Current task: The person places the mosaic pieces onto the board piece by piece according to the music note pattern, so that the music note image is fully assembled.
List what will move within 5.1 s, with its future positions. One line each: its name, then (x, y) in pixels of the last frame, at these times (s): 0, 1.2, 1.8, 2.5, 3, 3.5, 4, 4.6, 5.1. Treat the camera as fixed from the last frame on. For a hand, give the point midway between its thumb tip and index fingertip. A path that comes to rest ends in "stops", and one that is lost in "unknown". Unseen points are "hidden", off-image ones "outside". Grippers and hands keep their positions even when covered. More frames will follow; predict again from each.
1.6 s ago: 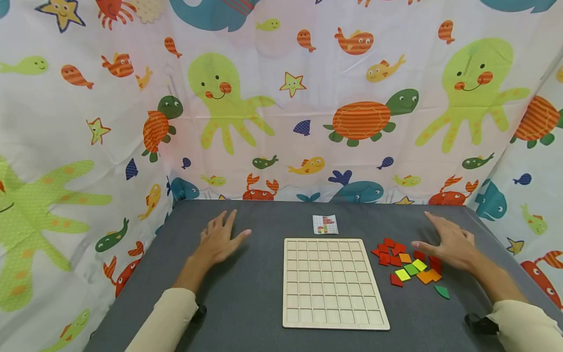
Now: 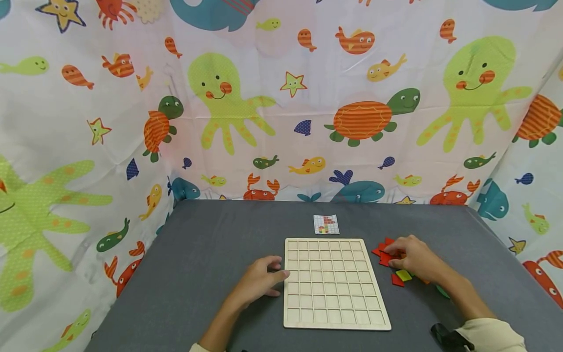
red square tile: (386, 258) (358, 248) (338, 246) (327, 245) stops
right hand: (386, 258) (359, 247) (340, 244) (329, 244) (326, 243) (325, 243) (341, 245) (364, 249) (376, 259)

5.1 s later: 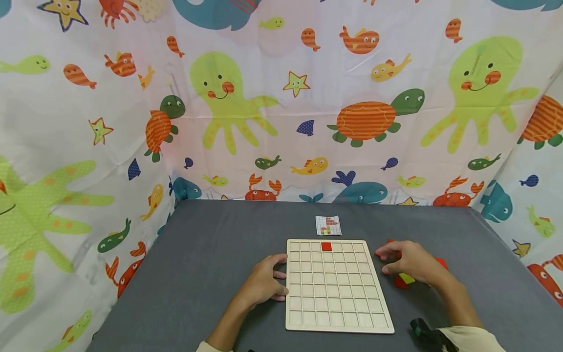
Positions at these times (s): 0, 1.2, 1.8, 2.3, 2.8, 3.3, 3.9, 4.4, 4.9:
red triangle tile: hidden (385, 268) (381, 260) (369, 254) (352, 248) (342, 245) (336, 245) stops
right hand: (379, 261) (383, 269) (377, 262) (365, 254) (350, 248) (340, 248) (336, 246) (335, 245) (344, 242)

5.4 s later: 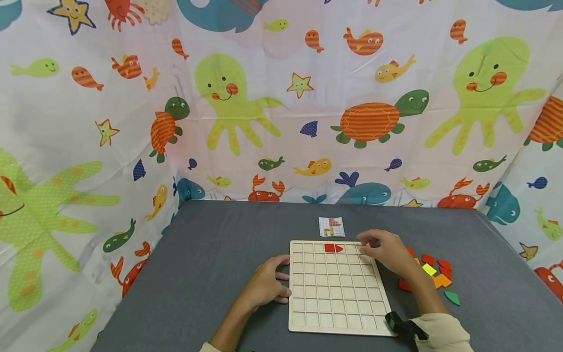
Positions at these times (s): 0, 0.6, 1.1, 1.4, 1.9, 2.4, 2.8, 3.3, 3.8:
red square tile: (397, 246) (397, 246) (397, 246) (397, 246) (397, 246) (396, 247) (392, 244) (375, 243) (359, 246)
right hand: (359, 243) (380, 242) (396, 243) (397, 245) (396, 247) (397, 248) (392, 245) (376, 244) (361, 246)

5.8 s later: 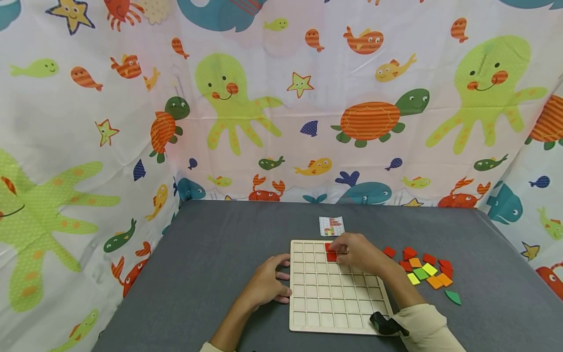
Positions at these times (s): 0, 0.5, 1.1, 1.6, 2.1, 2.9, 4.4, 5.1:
red square tile: (390, 252) (390, 252) (390, 252) (390, 252) (390, 252) (390, 251) (360, 246) (346, 254)
right hand: (334, 254) (336, 254) (358, 248) (381, 248) (392, 252) (390, 252) (361, 247) (346, 254)

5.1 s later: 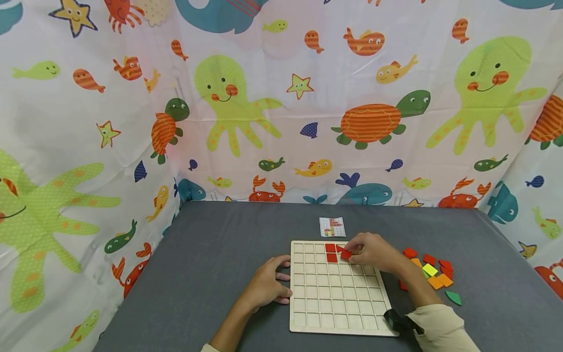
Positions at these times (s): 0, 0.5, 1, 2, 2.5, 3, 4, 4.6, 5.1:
red triangle tile: (383, 257) (383, 257) (383, 257) (383, 257) (383, 257) (384, 259) (378, 256) (363, 254) (355, 256)
right hand: (346, 255) (344, 256) (345, 257) (375, 253) (384, 258) (382, 260) (377, 258) (361, 256) (353, 259)

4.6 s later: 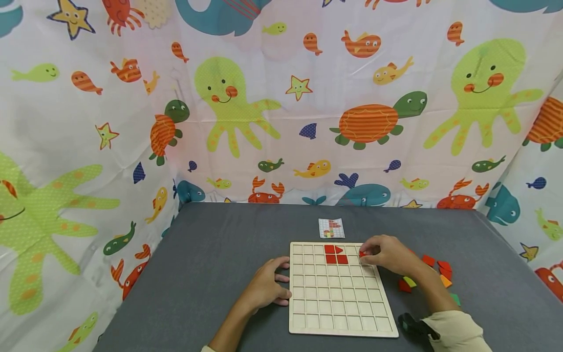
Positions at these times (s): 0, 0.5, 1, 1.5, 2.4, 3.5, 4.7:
red triangle tile: (362, 254) (354, 256) stops
right hand: (360, 256) (352, 260) (349, 260) (351, 261) (350, 260) (357, 255) (411, 247)

